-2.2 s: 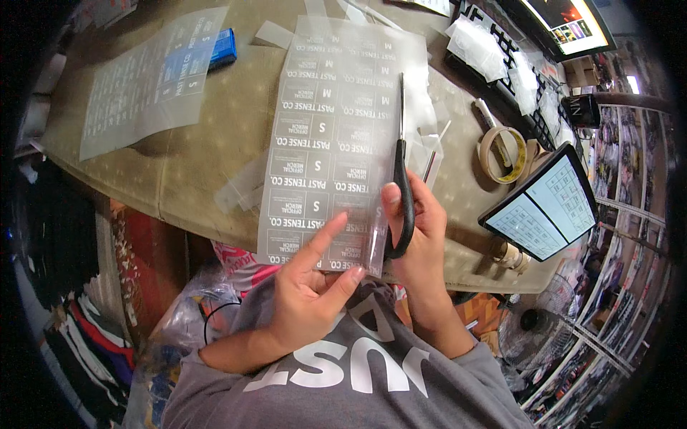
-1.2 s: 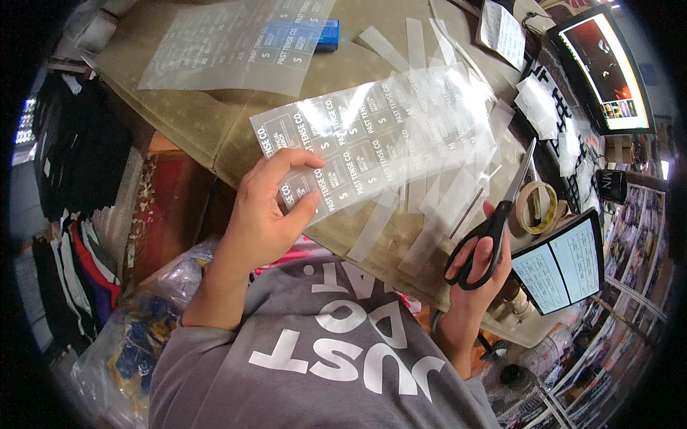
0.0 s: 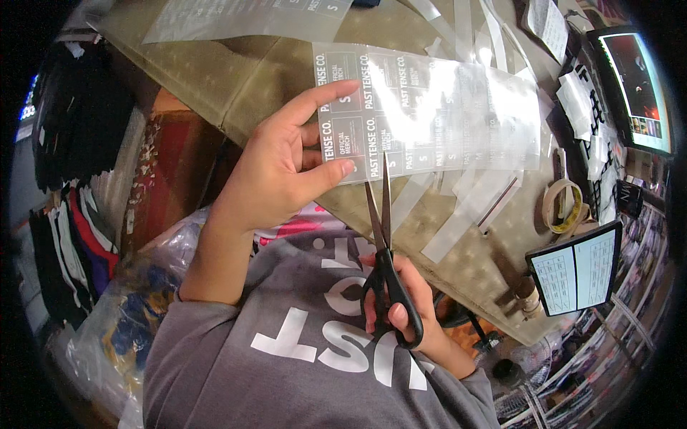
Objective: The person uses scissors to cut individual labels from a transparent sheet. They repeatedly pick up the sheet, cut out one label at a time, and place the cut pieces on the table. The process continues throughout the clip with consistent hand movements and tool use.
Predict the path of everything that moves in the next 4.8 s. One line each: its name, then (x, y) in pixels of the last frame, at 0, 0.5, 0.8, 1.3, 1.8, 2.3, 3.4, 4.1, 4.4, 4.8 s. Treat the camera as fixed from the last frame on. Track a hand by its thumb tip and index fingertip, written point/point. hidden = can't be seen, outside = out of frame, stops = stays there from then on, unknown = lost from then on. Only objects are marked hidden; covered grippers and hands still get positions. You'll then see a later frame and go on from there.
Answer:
black-handled scissors: (384, 261) (375, 240) (373, 238) (373, 239) (376, 226) (380, 217) (385, 197) (506, 158) (542, 150) (568, 153)
transparent printed label sheet: (429, 113) (423, 123) (422, 121) (420, 123) (422, 127) (424, 125) (436, 126) (461, 133) stops
transparent two-label strip: hidden hidden hidden hidden hidden hidden hidden (348, 183) (393, 171) (482, 149)
left hand: (350, 168)/(354, 93) (352, 177)/(361, 96) (347, 179)/(355, 97) (347, 176)/(355, 95) (352, 185)/(360, 99) (354, 190)/(364, 104) (358, 197)/(364, 107) (302, 215)/(371, 186) (332, 223)/(418, 142) (451, 282)/(492, 161)
right hand: (393, 311)/(366, 257) (369, 292)/(358, 238) (363, 291)/(358, 234) (349, 294)/(358, 237) (362, 284)/(363, 229) (362, 272)/(365, 220) (356, 249)/(373, 199) (448, 196)/(484, 147) (474, 175)/(516, 135) (526, 170)/(542, 134)

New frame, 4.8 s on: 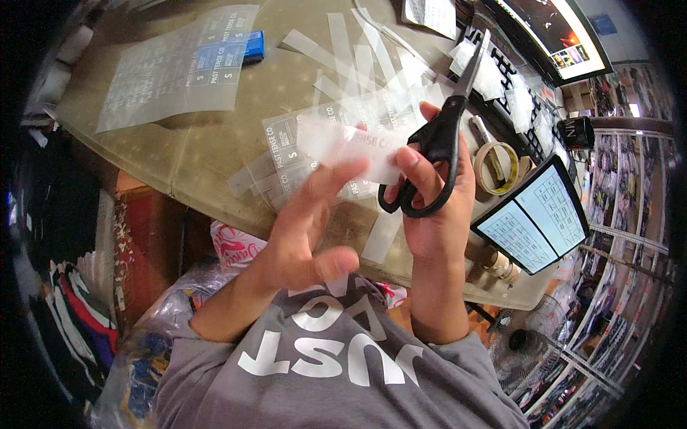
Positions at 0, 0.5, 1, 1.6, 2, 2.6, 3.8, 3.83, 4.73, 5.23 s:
black-handled scissors: (451, 115) (388, 203) (389, 192) (389, 186) (402, 193) (415, 234) (386, 263) (385, 263) (358, 124) (285, 59)
transparent two-label strip: (354, 148) (303, 103) (304, 104) (306, 100) (328, 84) (370, 152) (336, 208) (336, 207) hidden hidden
small transparent label: hidden hidden hidden hidden hidden hidden hidden hidden (282, 144) (229, 143)
small transparent label: hidden hidden hidden hidden hidden hidden hidden hidden (231, 94) (183, 125)
left hand: (362, 267)/(363, 155) (363, 125)/(338, 74) (375, 131)/(350, 79) (371, 128)/(350, 77) (376, 129)/(378, 104) (353, 206)/(369, 135) (318, 223)/(359, 187) (317, 222)/(359, 187) (280, 131)/(237, 97) (213, 162)/(182, 127)
right hand: (403, 149)/(426, 110) (379, 274)/(364, 193) (365, 264)/(367, 180) (353, 253)/(366, 180) (373, 231)/(383, 188) (408, 288)/(394, 226) (393, 322)/(376, 267) (392, 321)/(375, 266) (297, 183)/(340, 125) (251, 134)/(275, 73)

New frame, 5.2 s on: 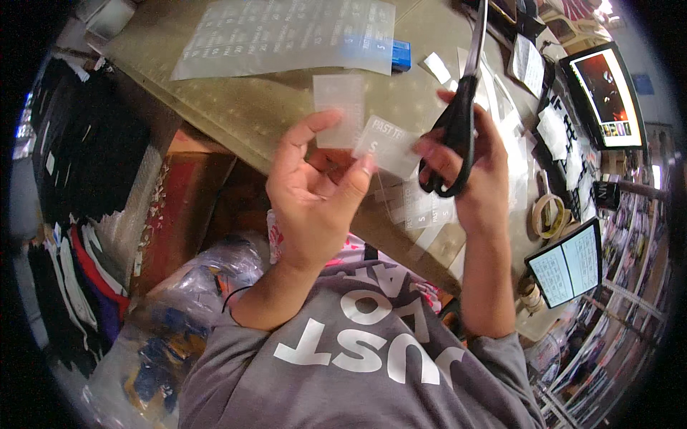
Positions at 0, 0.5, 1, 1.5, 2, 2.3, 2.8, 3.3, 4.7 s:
black-handled scissors: (464, 94) (490, 100) (465, 111) (466, 210) (448, 220) (446, 216) (442, 215) (441, 220) (437, 221)
small transparent label: (389, 148) (420, 160) (414, 181) (413, 129) (442, 140) (441, 142) (436, 137) stops
small transparent label: (338, 109) (391, 135) (418, 131) (381, 80) (413, 87) (413, 88) (405, 87) (409, 86) (413, 84)
left hand: (366, 160)/(335, 111) (356, 150)/(378, 134) (419, 175)/(403, 138) (415, 136)/(372, 88) (443, 143)/(404, 95) (442, 146)/(394, 96) (439, 143)/(391, 93) (441, 143)/(390, 93) (443, 143)/(396, 91)
right hand: (419, 149)/(438, 97) (446, 145)/(455, 93) (413, 158)/(444, 105) (462, 259)/(438, 200) (441, 285)/(419, 212) (430, 281)/(419, 208) (414, 277)/(416, 211) (422, 283)/(419, 211) (409, 284)/(413, 214)

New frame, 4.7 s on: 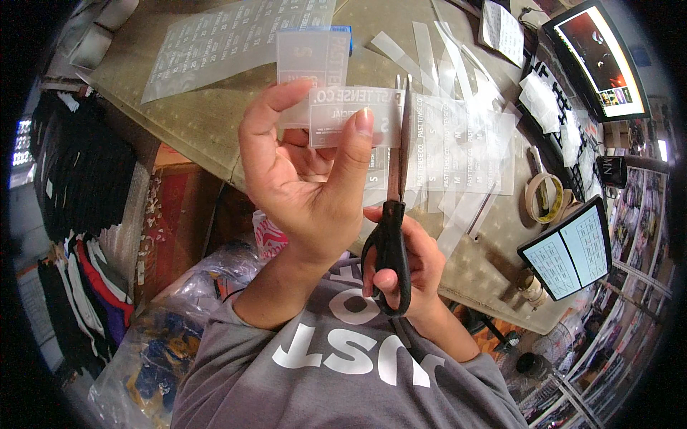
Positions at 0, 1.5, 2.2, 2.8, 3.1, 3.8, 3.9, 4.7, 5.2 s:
black-handled scissors: (393, 212) (427, 221) (430, 218) (430, 206) (428, 202) (463, 207) (478, 202) (513, 234) (509, 234)
small transparent label: (355, 117) (244, 110) stops
small transparent label: (312, 66) (314, 104) (402, 120) (408, 122) (405, 120) (264, 98) (230, 107) (245, 109) (245, 109)
left hand: (365, 124)/(295, 79) (328, 134)/(303, 97) (415, 150)/(393, 138) (428, 155)/(405, 142) (428, 153)/(403, 139) (289, 138)/(279, 116) (252, 136)/(242, 118) (380, 150)/(376, 96) (395, 145)/(408, 106)
right hand: (360, 284)/(370, 207) (414, 277)/(410, 217) (414, 279)/(407, 207) (405, 267)/(406, 195) (400, 262)/(408, 192) (441, 242)/(444, 196) (460, 235)/(459, 194) (494, 264)/(493, 223) (494, 262)/(492, 222)

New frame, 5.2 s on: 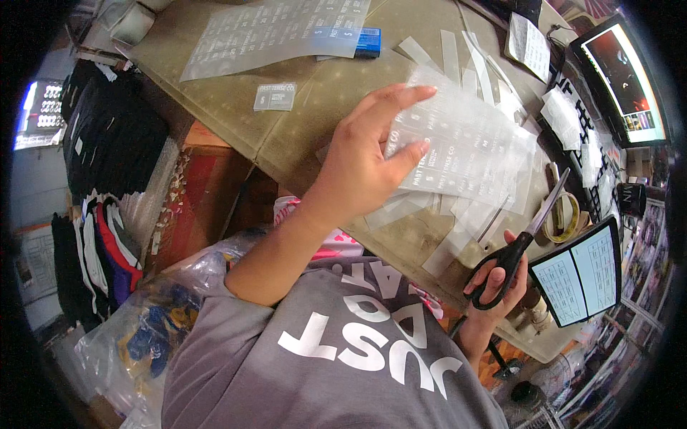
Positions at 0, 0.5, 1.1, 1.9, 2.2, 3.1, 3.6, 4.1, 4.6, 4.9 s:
black-handled scissors: (520, 245) (473, 270) (447, 283) (418, 250) (416, 252) (415, 256) (414, 257) (420, 244) stops
transparent printed label sheet: (456, 139) (446, 105) (459, 129) (452, 155) (451, 156) (452, 155) (451, 154) (455, 157) (459, 164) (460, 162)
left hand: (413, 142)/(427, 105) (436, 172)/(426, 111) (408, 155)/(406, 108) (397, 190)/(410, 139) (394, 198)/(411, 138) (397, 202)/(414, 138) (398, 202)/(411, 134) (400, 210)/(417, 138) (399, 220)/(418, 145) (400, 219)/(418, 143)
right hand: (500, 270)/(505, 233) (466, 313)/(451, 259) (449, 323)/(427, 280) (414, 293)/(400, 253) (404, 297)/(399, 253) (394, 303)/(399, 256) (384, 305)/(400, 257) (404, 293)/(407, 246) (410, 284)/(411, 238) (399, 283)/(411, 234)

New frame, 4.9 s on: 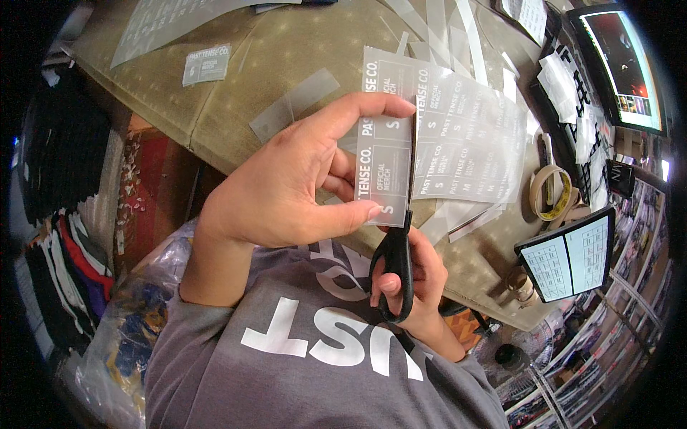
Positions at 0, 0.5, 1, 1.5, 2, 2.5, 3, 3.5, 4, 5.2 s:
black-handled scissors: (400, 230) (411, 216) (479, 201) (558, 142) (549, 124) (450, 199) (454, 196) (454, 188) (472, 179) (339, 181)
transparent printed label sheet: (449, 137) (462, 142) (481, 167) stops
transparent two-label strip: hidden (392, 149) (361, 143) (411, 114) (385, 95) (359, 61) (365, 68) (385, 59) (398, 54) (312, 77)
left hand: (370, 211)/(391, 110) (374, 218)/(402, 126) (350, 216)/(390, 155) (281, 251)/(327, 119) (432, 145)/(448, 62) (446, 98)/outside (455, 113)/(449, 3) (437, 105)/outside (328, 65)/outside (279, 105)/(261, 52)
right hand: (372, 284)/(383, 217) (378, 273)/(392, 207) (425, 251)/(449, 190) (494, 144)/(524, 119) (469, 158)/(505, 102) (414, 292)/(417, 179) (411, 292)/(424, 178) (396, 266)/(422, 172) (427, 236)/(443, 172) (303, 263)/(323, 177)

